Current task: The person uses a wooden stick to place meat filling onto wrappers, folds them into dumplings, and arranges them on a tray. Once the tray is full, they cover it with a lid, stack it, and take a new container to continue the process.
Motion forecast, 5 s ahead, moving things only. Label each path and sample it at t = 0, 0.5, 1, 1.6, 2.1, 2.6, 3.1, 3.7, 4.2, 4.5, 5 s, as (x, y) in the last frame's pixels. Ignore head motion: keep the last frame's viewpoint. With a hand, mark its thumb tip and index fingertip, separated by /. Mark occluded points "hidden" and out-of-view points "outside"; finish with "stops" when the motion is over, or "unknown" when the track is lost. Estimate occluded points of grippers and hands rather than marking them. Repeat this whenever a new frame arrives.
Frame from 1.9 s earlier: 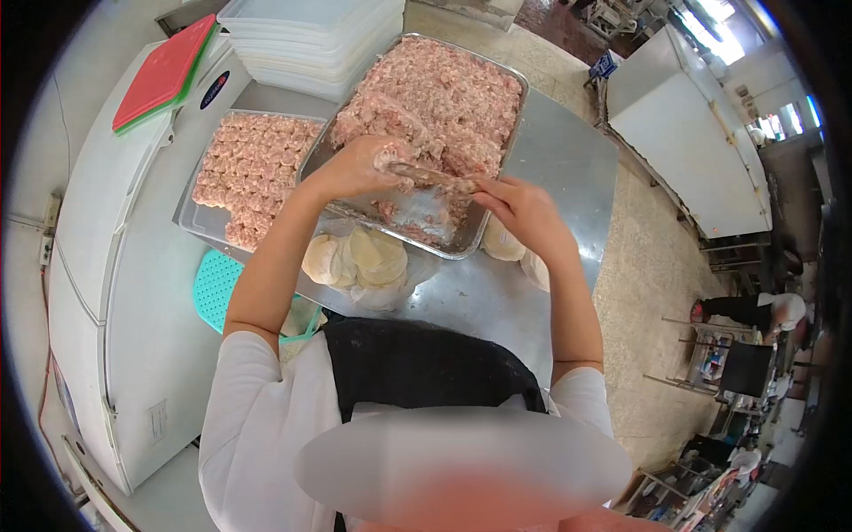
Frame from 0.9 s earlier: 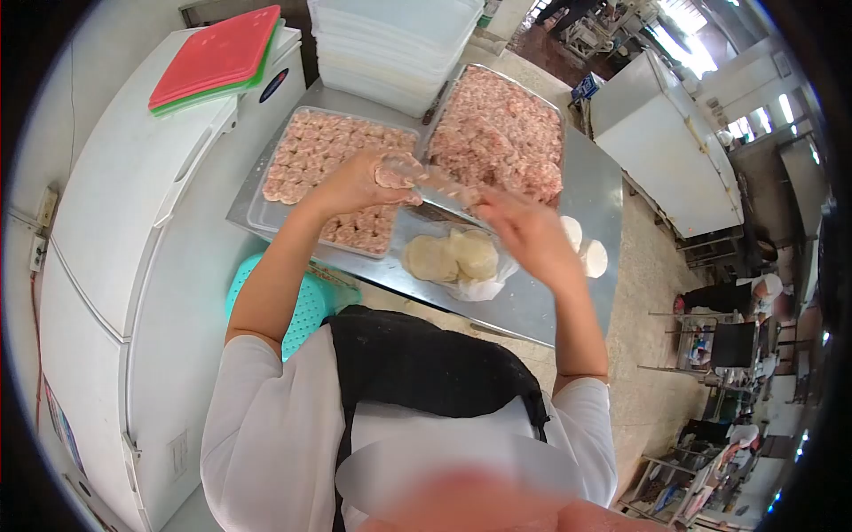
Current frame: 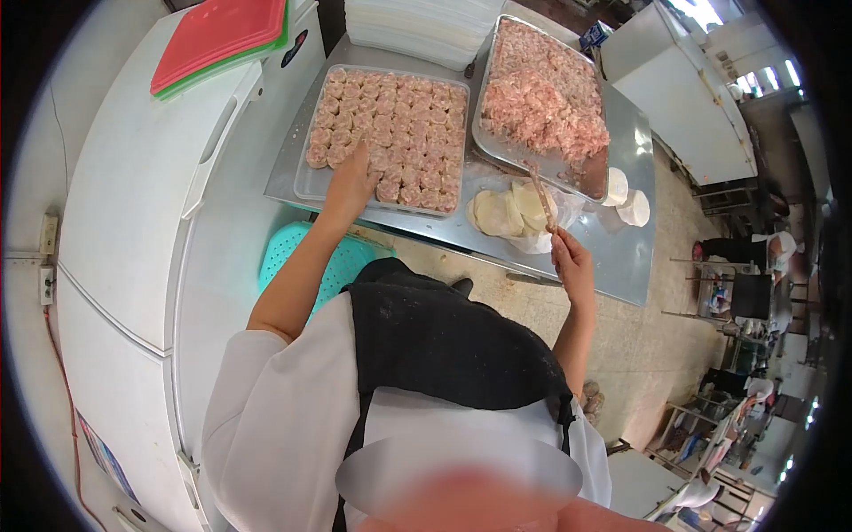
wooden stick: (543, 202) (563, 174) (580, 186) (581, 170) (571, 181) (517, 155) (570, 148) (631, 136) (600, 151) (588, 126) (607, 146)
meat dumpling in round wrapper: hidden hidden (562, 204) (549, 178) (490, 125) (459, 110) (548, 110) (614, 119) (608, 138) (576, 115) (582, 134)
left hand: (377, 177)/(365, 133) (370, 173)/(370, 138) (535, 213)/(542, 197) (521, 171)/(518, 165) (462, 120)/(455, 113) (442, 104)/(438, 101) (504, 75)/(527, 85) (590, 105)/(577, 96) (585, 155)/(587, 135) (559, 129)/(548, 102) (560, 146)/(564, 125)
right hand: (553, 238)/(550, 230) (578, 207)/(570, 197) (600, 199)/(601, 203) (594, 167)/(595, 169) (593, 193)/(591, 198) (537, 162)/(540, 170) (591, 176)/(588, 167) (647, 161)/(635, 154) (616, 165)/(604, 153) (607, 152)/(602, 137) (631, 175)/(625, 161)

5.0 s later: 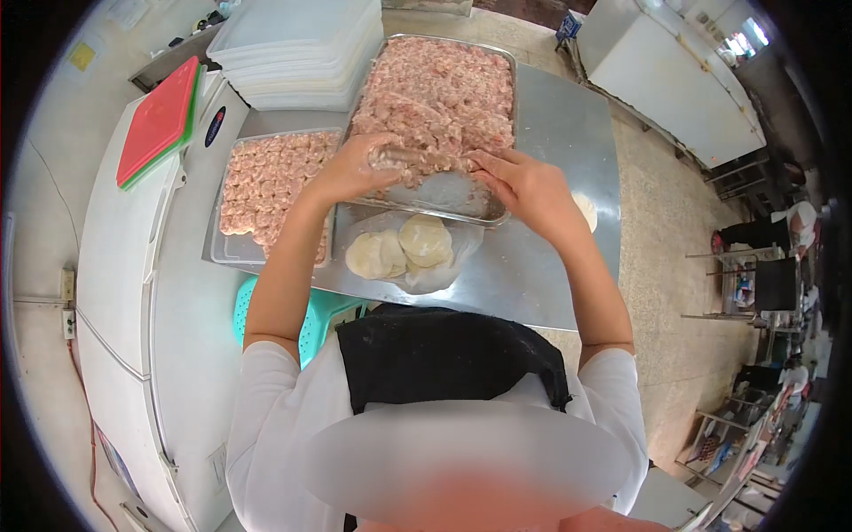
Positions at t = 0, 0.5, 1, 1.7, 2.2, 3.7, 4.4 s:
wooden stick: (433, 160) (292, 206) (358, 217) (394, 210) (464, 167) (422, 196) (429, 166)
meat dumpling in round wrapper: (386, 158) (275, 192) (246, 245) (257, 252) hidden (260, 252) (260, 252)
left hand: (391, 176)/(398, 148) (282, 217)/(284, 183) (242, 257)/(238, 224) (248, 254)/(248, 233) (287, 202)/(282, 192) (406, 245)/(410, 221) (393, 267)/(392, 236)
right hand: (477, 186)/(476, 168) (325, 234)/(336, 214) (371, 257)/(380, 244) (413, 248)/(416, 236) (498, 198)/(498, 186) (453, 200)/(464, 202) (463, 164)/(481, 169)

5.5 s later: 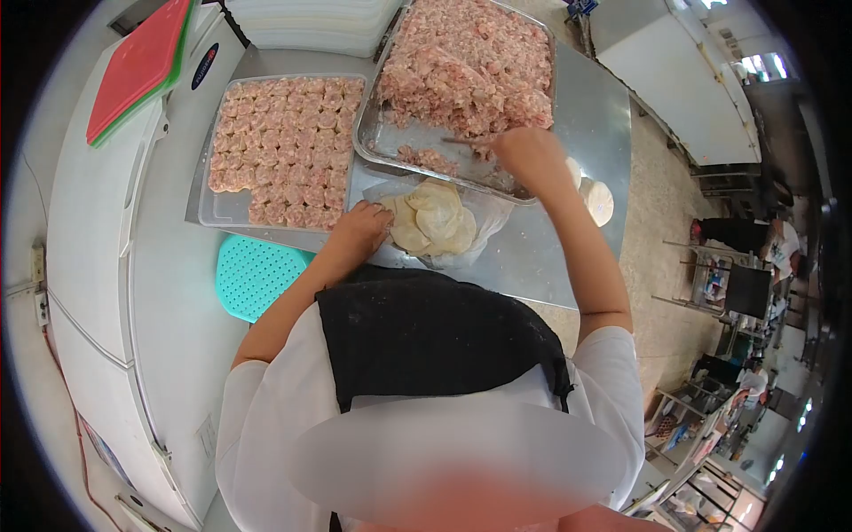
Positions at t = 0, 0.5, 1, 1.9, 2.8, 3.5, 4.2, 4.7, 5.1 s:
wooden stick: (469, 141) (457, 163) (465, 174) (479, 135) (542, 137) (525, 141) (347, 172) (419, 223) (398, 224)
meat dumpling in round wrapper: (434, 207) (437, 203) (396, 162) (427, 104) (490, 119) (483, 123) (292, 152) (220, 199) (242, 197)
left hand: (383, 233)/(389, 220) (438, 225)/(443, 214) (369, 145)/(387, 145) (391, 72)/(446, 76) (520, 154)/(530, 113) (511, 155)/(518, 129) (306, 178)/(296, 131) (224, 213)/(210, 178) (241, 211)/(226, 176)
right hand: (491, 156)/(499, 160) (481, 167)/(497, 172) (485, 176)/(503, 181) (511, 166)/(513, 147) (583, 175)/(572, 154) (569, 177)/(560, 159) (403, 214)/(408, 187) (427, 272)/(433, 255) (411, 276)/(420, 257)

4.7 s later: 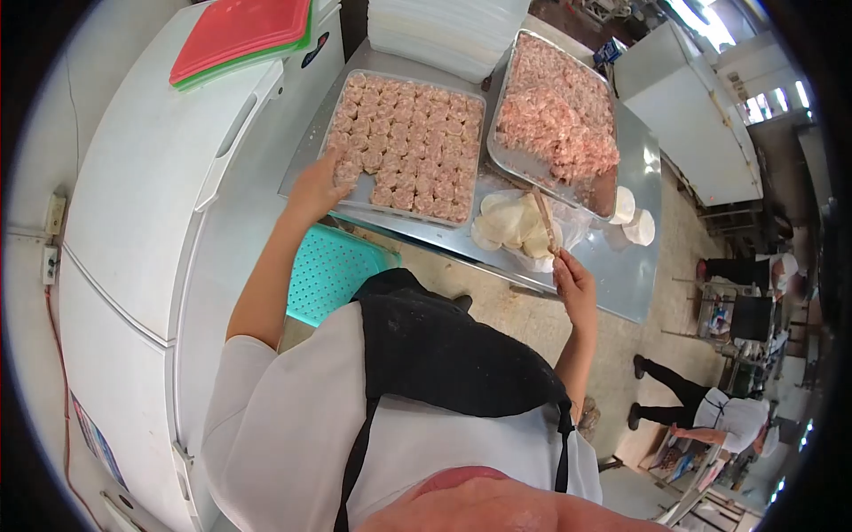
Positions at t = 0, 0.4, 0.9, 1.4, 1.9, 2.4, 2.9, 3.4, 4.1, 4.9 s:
wooden stick: (547, 222) (532, 221) (541, 228) (571, 227) (610, 226) (626, 187) (572, 181) (551, 183) (553, 168) (552, 172)
meat dumpling in round wrapper: (345, 173) (364, 178) stops
meat dumpling in round wrapper: hidden hidden hidden hidden hidden hidden hidden (534, 211) (526, 215) (489, 168)
left hand: (352, 187)/(342, 148) (363, 191)/(355, 153) (343, 182)/(352, 144) (460, 221)/(467, 208) (527, 227)/(522, 221) (518, 223)/(517, 212) (528, 222)/(531, 210) (533, 204)/(531, 203) (530, 208)/(532, 209) (484, 152)/(485, 149)
right hand: (555, 261)/(552, 250) (545, 262)/(545, 250) (552, 268)/(550, 257) (579, 271)/(577, 262) (624, 258)/(619, 247) (634, 197)/(633, 199) (594, 195)/(595, 196) (574, 197)/(574, 200) (571, 171)/(572, 174) (575, 181)/(579, 186)

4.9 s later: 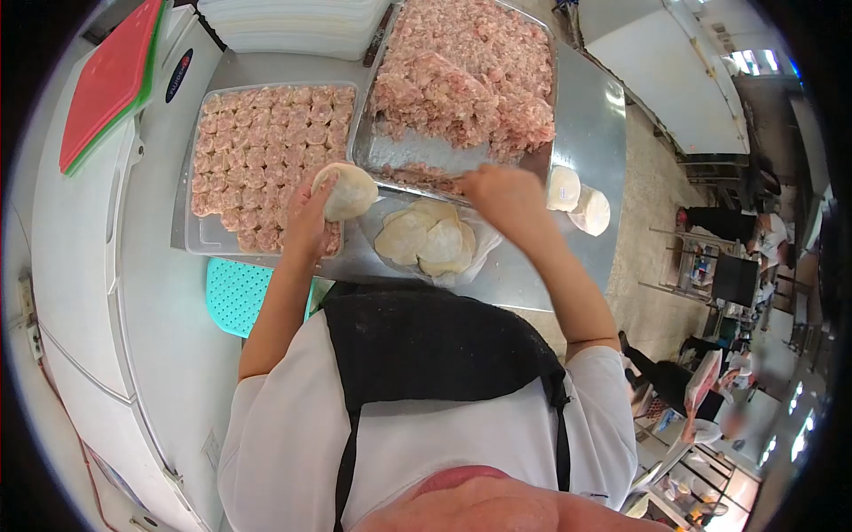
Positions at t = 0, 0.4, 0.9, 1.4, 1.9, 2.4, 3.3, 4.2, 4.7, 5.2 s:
wooden stick: (437, 177) (417, 177) (443, 145) (492, 170) (563, 169) (549, 135) (565, 190) (554, 202) (515, 232) (472, 235)
meat dumpling in round wrapper: (345, 192) (311, 162) (368, 132) (431, 137) (510, 144) (471, 117) (463, 154) (479, 187) (424, 198) (193, 214)
left hand: (332, 175)/(341, 165) (296, 149)/(299, 136) (339, 112)/(365, 101) (391, 107)/(434, 100) (519, 165)/(517, 107) (491, 136)/(478, 111) (487, 182)/(484, 136) (497, 225)/(513, 172) (455, 228)/(449, 185) (201, 235)/(195, 198)
right hand: (470, 186)/(480, 189) (450, 195)/(454, 199) (463, 174)/(454, 170) (539, 205)/(538, 181) (592, 195)/(574, 185) (578, 169)/(573, 151) (600, 225)/(597, 198) (579, 250)/(573, 227) (551, 276)/(554, 250) (484, 284)/(478, 266)

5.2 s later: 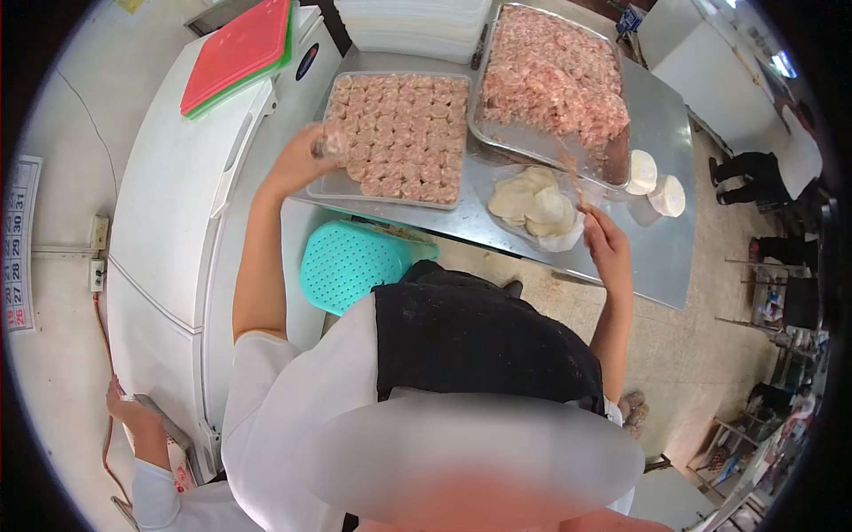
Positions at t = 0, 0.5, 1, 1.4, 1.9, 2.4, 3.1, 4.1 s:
wooden stick: (574, 177) (590, 180) (630, 150) (604, 166) (603, 152) (525, 142) (611, 122) (659, 120)
meat dumpling in round wrapper: (332, 144) (351, 183) (354, 185) (357, 187) (357, 187) (357, 187) (357, 187) hidden
meat dumpling in round wrapper: hidden hidden hidden (558, 205) (527, 180) (475, 147) (557, 107) (599, 97)
left hand: (336, 160)/(337, 130) (353, 189)/(352, 146) (427, 166)/(419, 131) (553, 208)/(558, 189) (518, 174)/(521, 170) (468, 139)/(476, 135) (552, 98)/(557, 97) (592, 76)/(587, 70)
right hand: (587, 219)/(580, 209) (598, 220)/(590, 210) (654, 162)/(659, 170) (625, 184)/(622, 184) (626, 160)/(626, 163) (551, 147)/(560, 153) (624, 136)/(607, 141) (677, 140)/(664, 135)

